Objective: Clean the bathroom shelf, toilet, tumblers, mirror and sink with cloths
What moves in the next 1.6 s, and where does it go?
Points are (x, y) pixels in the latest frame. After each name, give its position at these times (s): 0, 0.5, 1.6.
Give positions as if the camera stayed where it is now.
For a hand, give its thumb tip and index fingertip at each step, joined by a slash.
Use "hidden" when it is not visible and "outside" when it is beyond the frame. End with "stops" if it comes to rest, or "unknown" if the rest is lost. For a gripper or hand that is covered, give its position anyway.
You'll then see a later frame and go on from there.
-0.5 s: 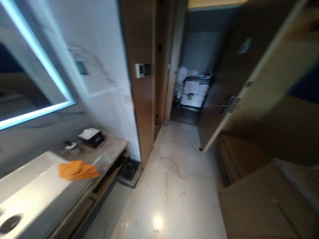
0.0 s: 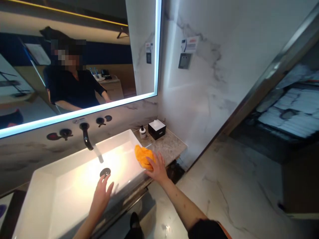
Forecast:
orange cloth: (144, 157) (176, 141) (172, 121)
left hand: (113, 180)/(111, 174) (117, 152)/(115, 150) (164, 132)/(161, 135)
right hand: (146, 172)/(147, 159) (186, 143)/(187, 144) (180, 131)/(183, 132)

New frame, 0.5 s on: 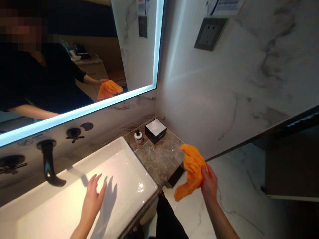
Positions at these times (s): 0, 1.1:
orange cloth: (192, 170) (186, 139)
left hand: (104, 183)/(101, 176) (170, 148)/(165, 150)
right hand: (200, 166)/(198, 162) (189, 145)/(191, 143)

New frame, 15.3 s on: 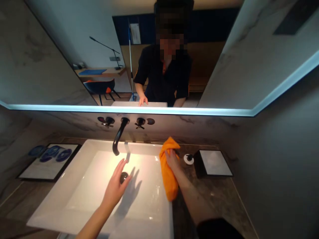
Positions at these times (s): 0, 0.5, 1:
orange cloth: (169, 169) (120, 152) (89, 148)
right hand: (166, 153)/(165, 152) (109, 139)/(116, 143) (74, 159)/(79, 158)

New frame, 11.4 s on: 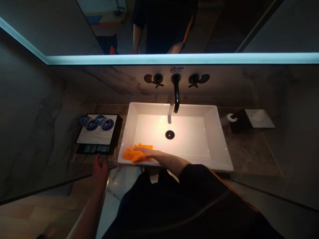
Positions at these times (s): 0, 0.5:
orange cloth: (137, 153) (204, 159)
left hand: (106, 160)/(100, 154) (121, 145)/(118, 141)
right hand: (132, 159)/(129, 155) (200, 156)/(198, 157)

